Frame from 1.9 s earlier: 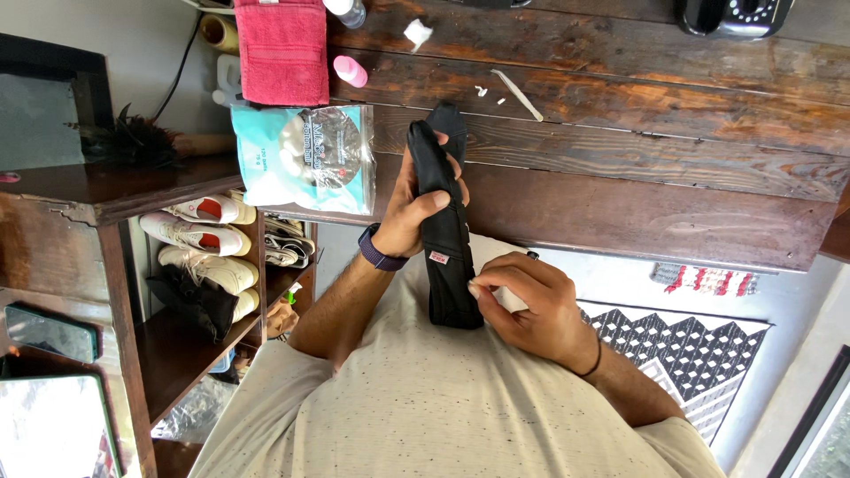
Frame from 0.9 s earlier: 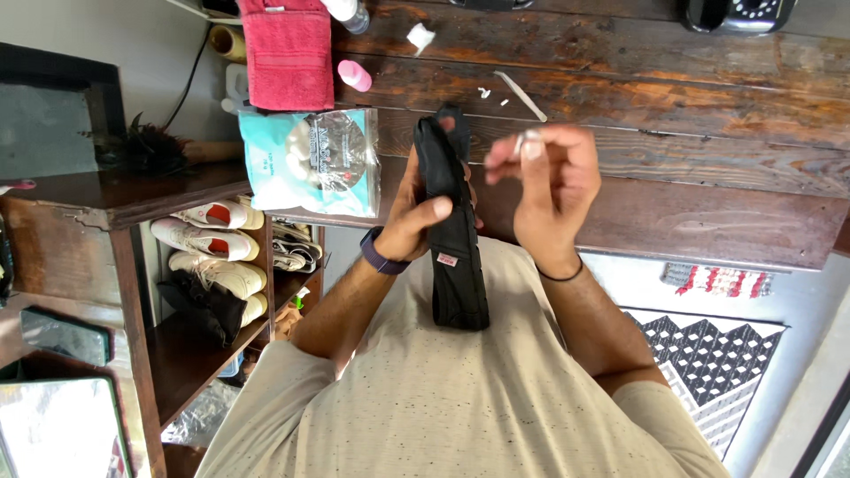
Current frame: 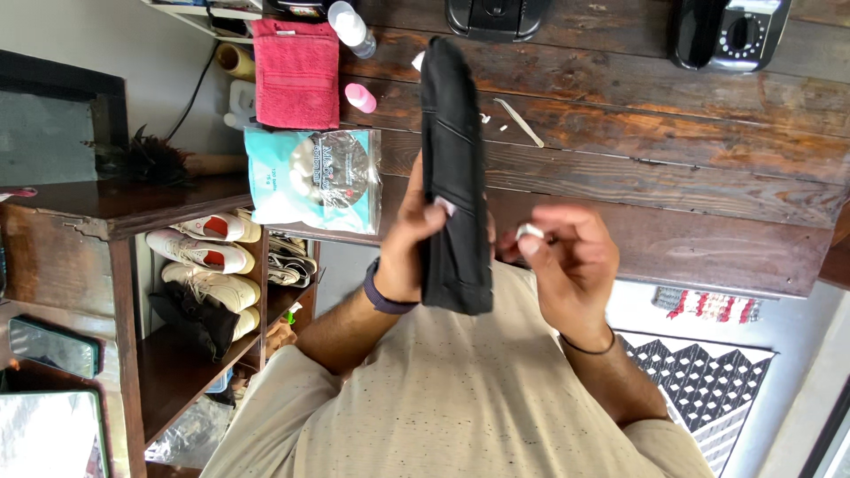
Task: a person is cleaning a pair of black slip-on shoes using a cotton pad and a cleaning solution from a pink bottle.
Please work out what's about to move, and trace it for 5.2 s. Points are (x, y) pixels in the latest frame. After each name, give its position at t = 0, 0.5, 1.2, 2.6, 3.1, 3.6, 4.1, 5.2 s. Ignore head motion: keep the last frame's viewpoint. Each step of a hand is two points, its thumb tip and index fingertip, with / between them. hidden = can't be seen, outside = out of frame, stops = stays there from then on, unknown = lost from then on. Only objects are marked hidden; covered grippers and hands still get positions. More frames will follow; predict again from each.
black slip-on shoe: (454, 179) (455, 167) (468, 162) (463, 157) (459, 158) (442, 141) (438, 140) (440, 147)
small white cotton pad: (530, 231) (520, 283) (512, 245) (511, 230) (507, 239) (496, 240) (499, 258) (499, 258)
left hand: (440, 208)/(452, 141) (465, 237)/(444, 123) (475, 219)/(426, 129) (477, 215)/(417, 126) (472, 216)/(415, 125) (466, 199)/(409, 112) (456, 173)/(414, 108) (456, 164)/(431, 119)
right hand: (529, 241)/(543, 214) (520, 290)/(524, 264) (514, 248)/(526, 238) (506, 233)/(514, 233) (505, 233)/(513, 232) (494, 238)/(503, 237) (492, 257)/(503, 257) (493, 256)/(506, 256)

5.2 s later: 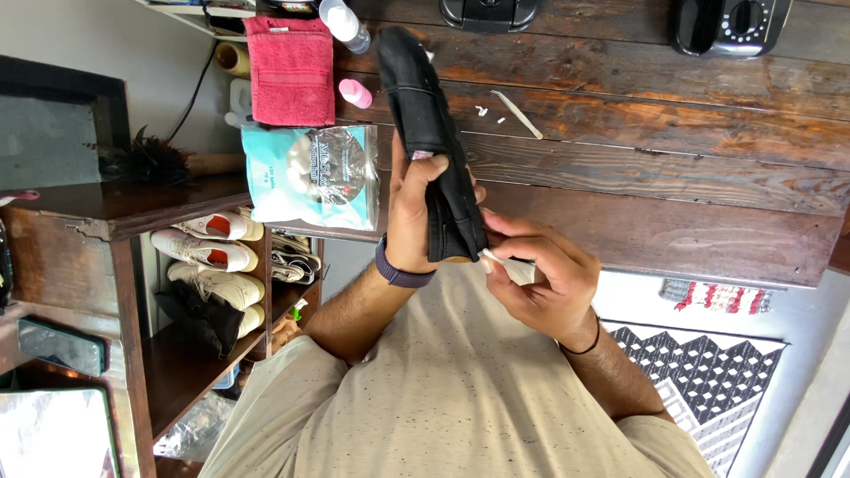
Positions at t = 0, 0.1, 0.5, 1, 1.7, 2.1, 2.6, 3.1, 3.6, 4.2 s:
black slip-on shoe: (430, 143) (436, 150) (437, 155) (424, 149) (457, 218) (455, 247) (390, 263) (378, 229) (410, 221) (452, 210)
small white cotton pad: (490, 255) (492, 252) (492, 260) (495, 261) (515, 284) (507, 242) (409, 231) (444, 240) (449, 262) (501, 247)
left hand: (447, 161)/(421, 115) (448, 163)/(423, 120) (448, 165)/(428, 126) (446, 175)/(397, 114) (455, 199)/(472, 214) (399, 222)/(446, 220) (404, 316)/(405, 287) (370, 236)/(378, 259) (418, 233)/(423, 256) (470, 244)/(467, 259)
right hand: (484, 253)/(497, 252) (487, 254)/(500, 254) (484, 262)/(497, 260) (489, 261)/(503, 255) (513, 300)/(524, 279) (513, 253)/(507, 246) (411, 240)/(416, 236) (451, 247)/(458, 242) (440, 265)/(455, 259) (491, 248)/(506, 252)

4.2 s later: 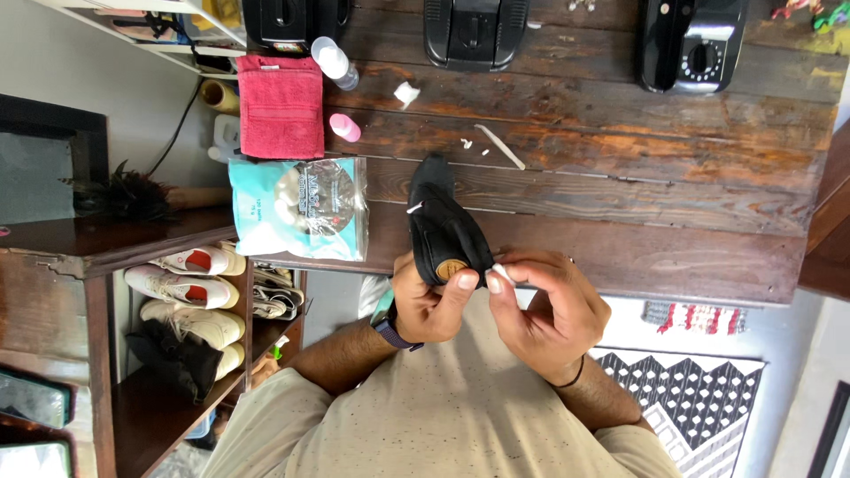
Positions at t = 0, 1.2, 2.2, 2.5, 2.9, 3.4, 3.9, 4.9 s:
black slip-on shoe: (448, 236) (459, 217) (485, 237) (481, 249) (472, 246) (476, 263) (479, 266) (471, 267)
small white cotton pad: (499, 271) (518, 264) (522, 270) (528, 231) (518, 223) (516, 221) (514, 231) (502, 233)
left hand: (467, 270)/(464, 285) (493, 271)/(485, 273) (469, 198)/(477, 229) (473, 190)/(482, 213) (473, 214)/(479, 226) (478, 240)/(491, 248) (480, 242)/(501, 239) (472, 235)/(494, 234)
right hand: (489, 272)/(505, 276) (518, 263)/(528, 264) (515, 265)/(518, 268) (527, 237)/(530, 238) (521, 224)/(530, 227) (515, 220)/(527, 223) (512, 227)/(521, 232) (499, 230)/(509, 233)

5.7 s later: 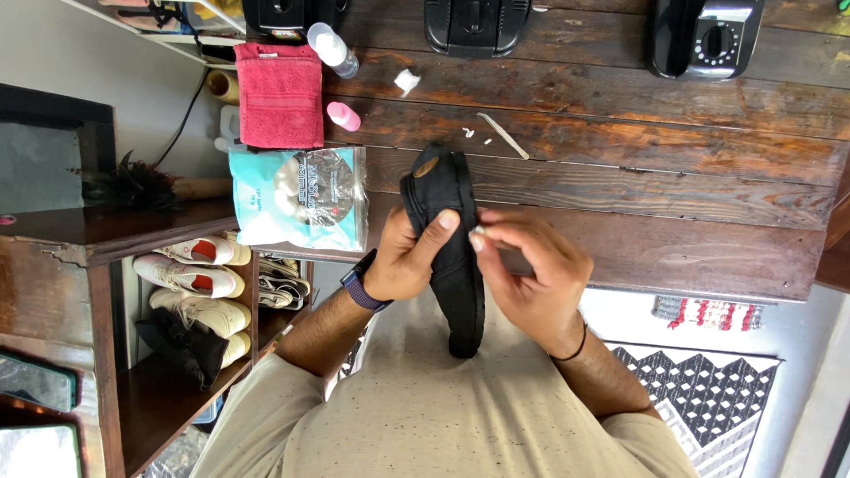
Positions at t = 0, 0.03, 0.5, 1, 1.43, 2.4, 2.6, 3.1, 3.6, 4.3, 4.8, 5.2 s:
black slip-on shoe: (453, 252) (451, 252) (451, 252) (450, 254) (443, 247) (447, 244) (448, 243) (455, 245) (455, 245) (453, 245) (446, 243) (426, 232)
small white cotton pad: (478, 231) (477, 236) (480, 241) (480, 276) (485, 269) (485, 293) (485, 276) (489, 261) (489, 235) (485, 288) (490, 316) (506, 292)
left hand: (446, 219)/(466, 216) (445, 217)/(464, 217) (447, 218)/(464, 226) (446, 220)/(464, 221) (457, 273)/(466, 270) (465, 281)/(470, 277) (468, 279)/(470, 278) (475, 288)/(477, 283) (469, 282)/(477, 278) (466, 279)/(470, 277) (462, 278)/(470, 273) (464, 301)/(474, 284)
right hand: (476, 229)/(486, 230) (476, 233)/(484, 235) (475, 241)/(484, 244) (476, 275)/(485, 282) (486, 271)/(491, 272) (483, 290)/(492, 295) (488, 277)/(495, 283) (490, 258)/(497, 263) (489, 239)/(493, 244) (489, 283)/(494, 293) (487, 313)/(498, 319) (508, 296)/(510, 299)

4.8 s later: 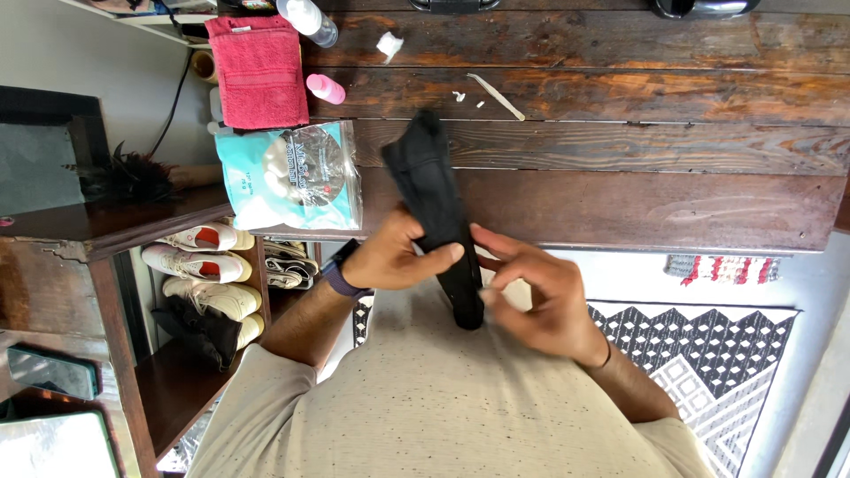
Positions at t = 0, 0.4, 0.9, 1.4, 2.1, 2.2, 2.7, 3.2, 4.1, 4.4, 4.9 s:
black slip-on shoe: (438, 219) (415, 209) (368, 155) (374, 156) (377, 153) (381, 153) (389, 159) (384, 149) stops
small white cotton pad: (486, 291) (500, 266) (502, 245) (514, 228) (511, 227) (511, 216) (514, 210) (514, 231) (515, 213) (511, 211) (509, 209)
left hand: (457, 253)/(465, 248) (459, 277)/(468, 259) (475, 231)/(467, 213) (493, 232)/(471, 225) (484, 219)/(473, 213) (490, 226)/(471, 222) (496, 233)/(478, 233) (476, 209)/(461, 199) (472, 190)/(451, 195) (480, 185)/(463, 188) (487, 203)/(468, 192)
right hand: (484, 288)/(495, 293) (503, 269)/(505, 272) (491, 247)/(511, 244) (494, 231)/(517, 231) (499, 226)/(519, 227) (501, 219)/(521, 221) (500, 213)/(521, 215) (506, 231)/(523, 232) (504, 217)/(520, 218) (502, 214)/(518, 216) (506, 206)/(522, 210)

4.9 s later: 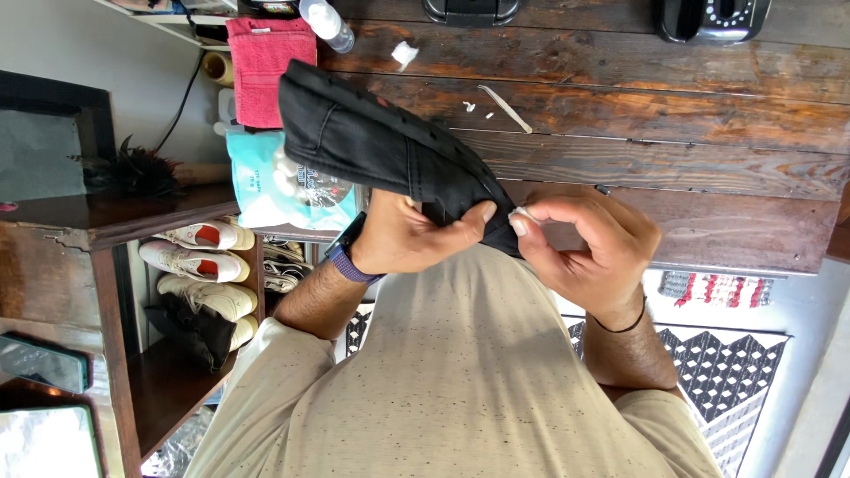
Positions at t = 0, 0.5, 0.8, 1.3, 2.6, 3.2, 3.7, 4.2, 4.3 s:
black slip-on shoe: (396, 151) (449, 183) (524, 233) (492, 266) (458, 180) (455, 181) (422, 168) (421, 167) (417, 164)
small white cotton pad: (519, 211) (604, 196) (661, 165) (455, 236) (540, 266) (540, 273) (520, 275) (523, 254) (529, 266)
left hand: (496, 205)/(478, 194) (489, 225)/(486, 199) (493, 309)/(506, 233) (481, 311)/(493, 152) (499, 248)/(507, 241) (486, 282)/(489, 280) (483, 265)/(484, 267) (492, 263)/(491, 265) (493, 263)/(489, 267)
right hand: (517, 207)/(533, 213) (631, 192)/(614, 187) (694, 176)/(666, 171) (468, 230)/(457, 218) (540, 272)/(550, 258) (541, 282)/(550, 268) (512, 278)/(524, 267) (519, 254)/(529, 250) (517, 261)/(526, 255)

